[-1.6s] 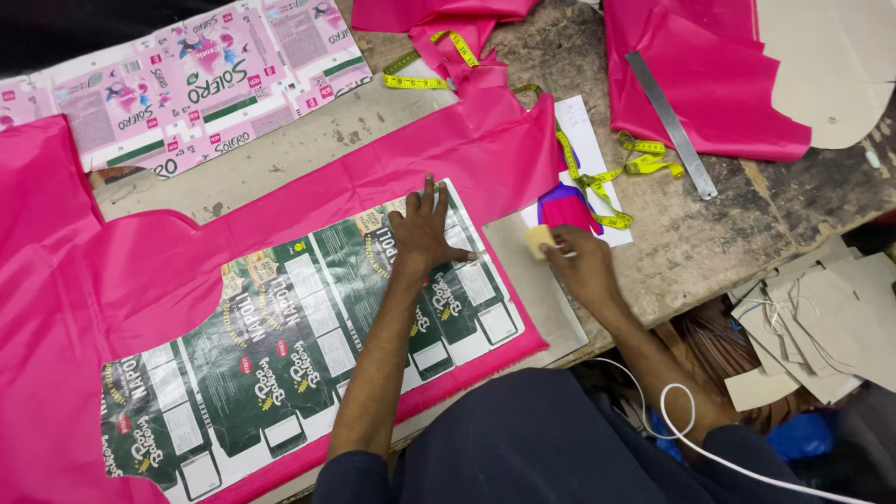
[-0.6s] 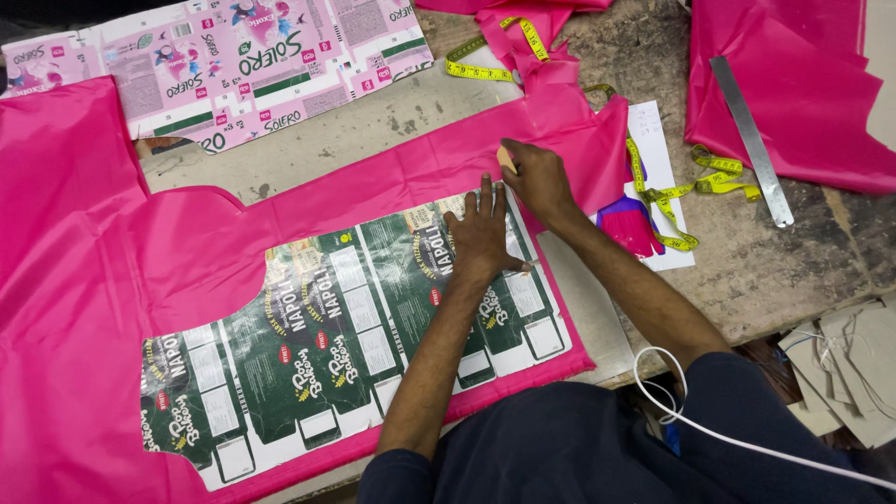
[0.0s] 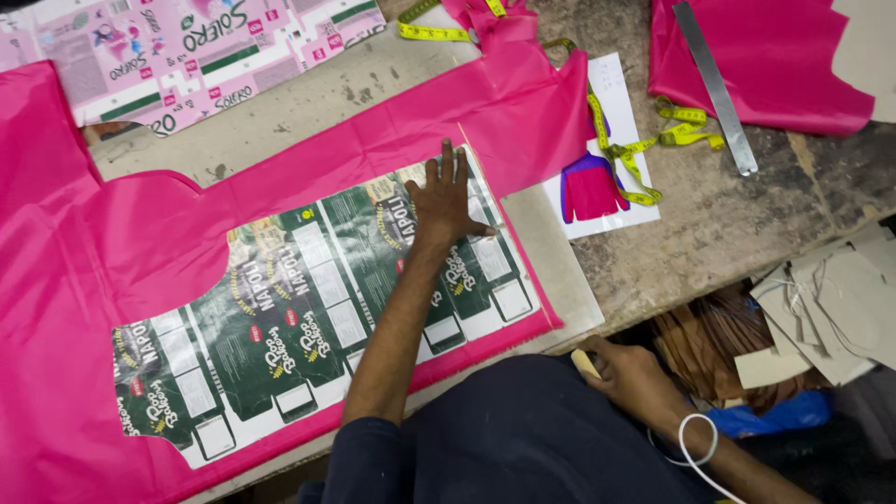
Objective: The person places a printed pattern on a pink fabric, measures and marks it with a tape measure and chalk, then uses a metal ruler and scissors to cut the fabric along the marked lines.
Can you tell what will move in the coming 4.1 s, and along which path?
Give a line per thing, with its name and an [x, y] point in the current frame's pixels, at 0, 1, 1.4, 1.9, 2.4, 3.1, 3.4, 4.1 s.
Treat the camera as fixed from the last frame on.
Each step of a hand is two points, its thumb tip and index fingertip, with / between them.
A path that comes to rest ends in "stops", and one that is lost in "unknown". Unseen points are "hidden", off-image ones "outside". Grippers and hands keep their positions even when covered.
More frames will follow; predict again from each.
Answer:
yellow tailor's chalk: [585, 364] [435, 350] [211, 457] [201, 456] [382, 373] [603, 259] [597, 256] [601, 261]
left hand: [493, 241]/[457, 152] [213, 403]/[216, 373] [218, 395]/[232, 355] [230, 375]/[261, 339] [209, 407]/[246, 353] [206, 435]/[233, 364] [216, 417]/[197, 368] [192, 400]/[170, 385]
right hand: [582, 372]/[580, 344] [449, 345]/[438, 327] [240, 441]/[220, 436] [248, 439]/[198, 443] [417, 355]/[372, 358] [614, 252]/[595, 232] [608, 253]/[596, 228] [533, 299]/[545, 254]

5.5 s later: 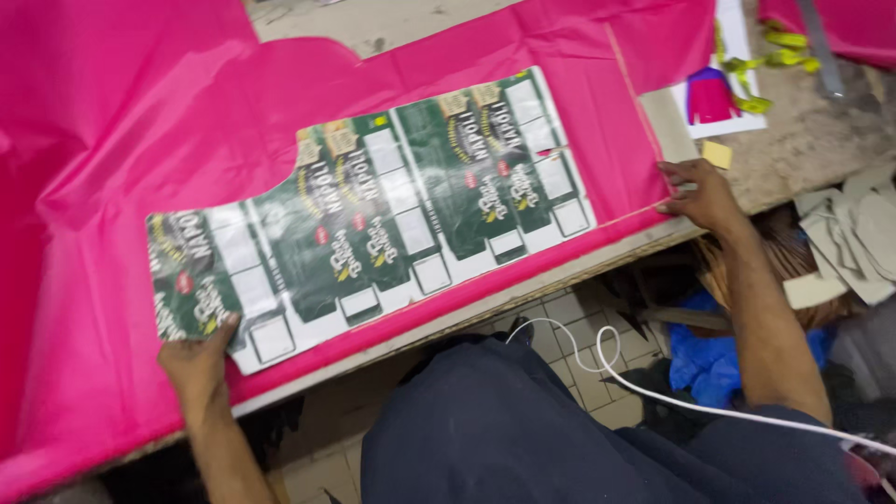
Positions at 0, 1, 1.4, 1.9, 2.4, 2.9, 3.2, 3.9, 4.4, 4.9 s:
green printed cardboard pattern: [378, 217] [391, 201] [399, 208] [396, 211] [390, 210] [394, 206] [392, 206] [385, 206] [394, 213] [394, 213]
left hand: [234, 319]/[196, 296] [225, 296]/[219, 281] [240, 307]/[228, 289] [230, 308]/[217, 295] [225, 311]/[212, 298] [223, 311]/[211, 295] [222, 312]/[212, 299] [217, 311]/[206, 296] [317, 231]/[281, 202] [502, 81]/[510, 46]
right hand: [654, 208]/[652, 157] [643, 212]/[640, 158] [644, 211]/[638, 159] [636, 213]/[645, 161] [646, 200]/[653, 162] [583, 214]/[599, 204] [596, 209]/[601, 200] [595, 205]/[592, 189] [683, 213]/[690, 208] [671, 211]/[675, 214]

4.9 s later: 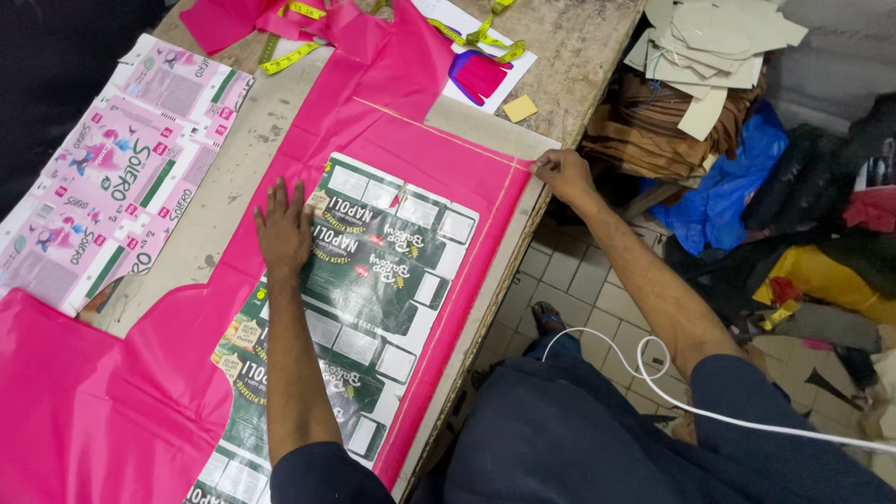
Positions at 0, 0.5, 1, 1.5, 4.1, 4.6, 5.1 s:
yellow tape measure: [479, 38] [479, 38] [479, 38] [479, 38] [479, 38] [479, 38] [429, 19]
left hand: [316, 194]/[301, 165] [320, 199]/[299, 169] [342, 215]/[319, 183] [340, 220]/[321, 184] [657, 73]/[660, 50] unknown
right hand: [525, 163]/[533, 160] [522, 158]/[536, 163] [521, 172]/[539, 166] [520, 178]/[538, 174] [475, 105]/[438, 87] [478, 63]/[465, 66] [478, 110]/[463, 108]

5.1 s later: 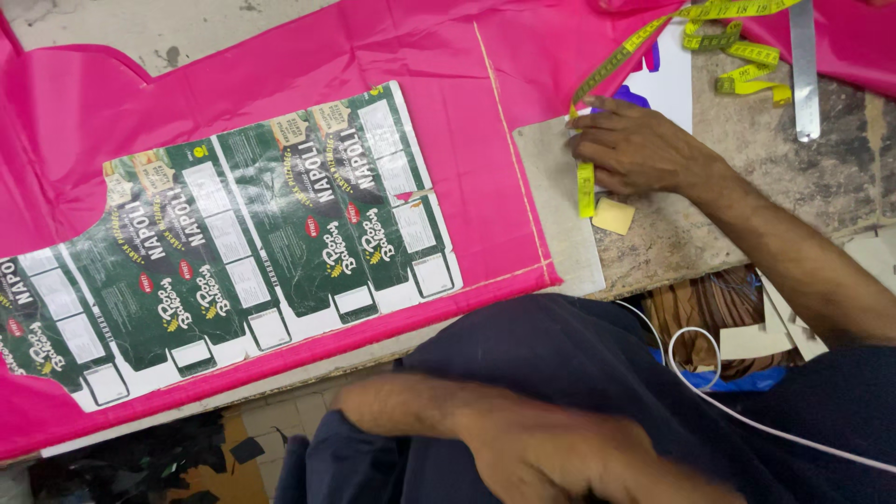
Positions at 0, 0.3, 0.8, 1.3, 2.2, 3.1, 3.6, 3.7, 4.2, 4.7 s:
yellow tailor's chalk: [613, 216] hidden hidden hidden hidden hidden hidden hidden [605, 211] [494, 224]
yellow tape measure: [651, 31] [674, 80] [676, 77] [681, 82] [679, 78] [678, 67] [677, 70] [677, 71] stops
right hand: [589, 166]/[578, 149] [534, 194]/[538, 186] [527, 205]/[527, 186] [529, 190]/[532, 173] [548, 195]/[529, 180] [556, 191]/[533, 177] [564, 186]/[546, 163] [570, 187]/[549, 164] [603, 226]/[613, 191] [495, 233]/[495, 195]

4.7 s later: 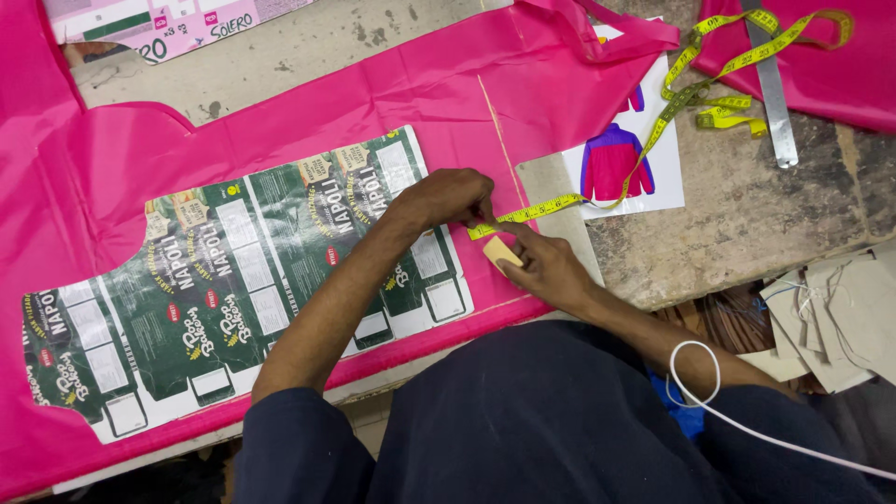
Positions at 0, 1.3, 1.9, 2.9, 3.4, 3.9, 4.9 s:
green printed cardboard pattern: [249, 280] [249, 280] [249, 280] [263, 270] [261, 272] [259, 281] [269, 267]
yellow tailor's chalk: [501, 253] [642, 212] stops
yellow tape measure: [664, 120] [692, 131] [717, 72] [687, 108] stops
left hand: [478, 225]/[487, 218] [499, 235]/[491, 216] [317, 263]/[293, 250] [104, 362]/[91, 371] [135, 370]/[114, 379] [138, 388]/[138, 371] [157, 373]/[152, 365]
right hand: [502, 264]/[501, 228] [647, 213]/[661, 192] [643, 117]/[659, 55] [486, 271]/[496, 263] [499, 269]/[508, 262] [505, 264]/[512, 259] [503, 273]/[490, 252]

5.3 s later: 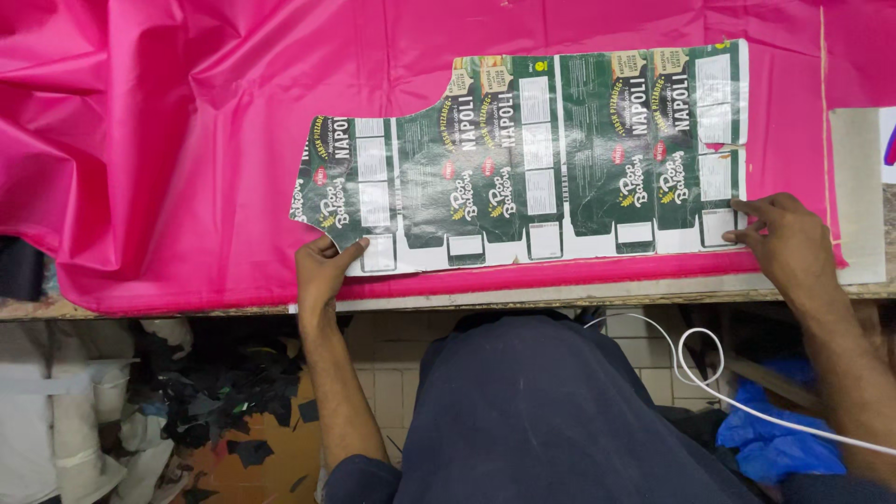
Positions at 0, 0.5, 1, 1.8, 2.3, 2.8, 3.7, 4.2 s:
yellow tape measure: outside outside outside outside outside outside outside [823, 145]
left hand: [365, 242]/[360, 232] [367, 246]/[361, 237] [369, 248]/[353, 248] [526, 204]/[489, 155] [502, 203]/[466, 147] [489, 193]/[452, 129] [498, 188]/[466, 127] [475, 146]/[470, 127]
right hand: [727, 238]/[737, 207] [725, 242]/[736, 207] [725, 242]/[734, 208] [719, 240]/[720, 210] outside outside [646, 168]/[634, 156] [539, 153]/[538, 144]

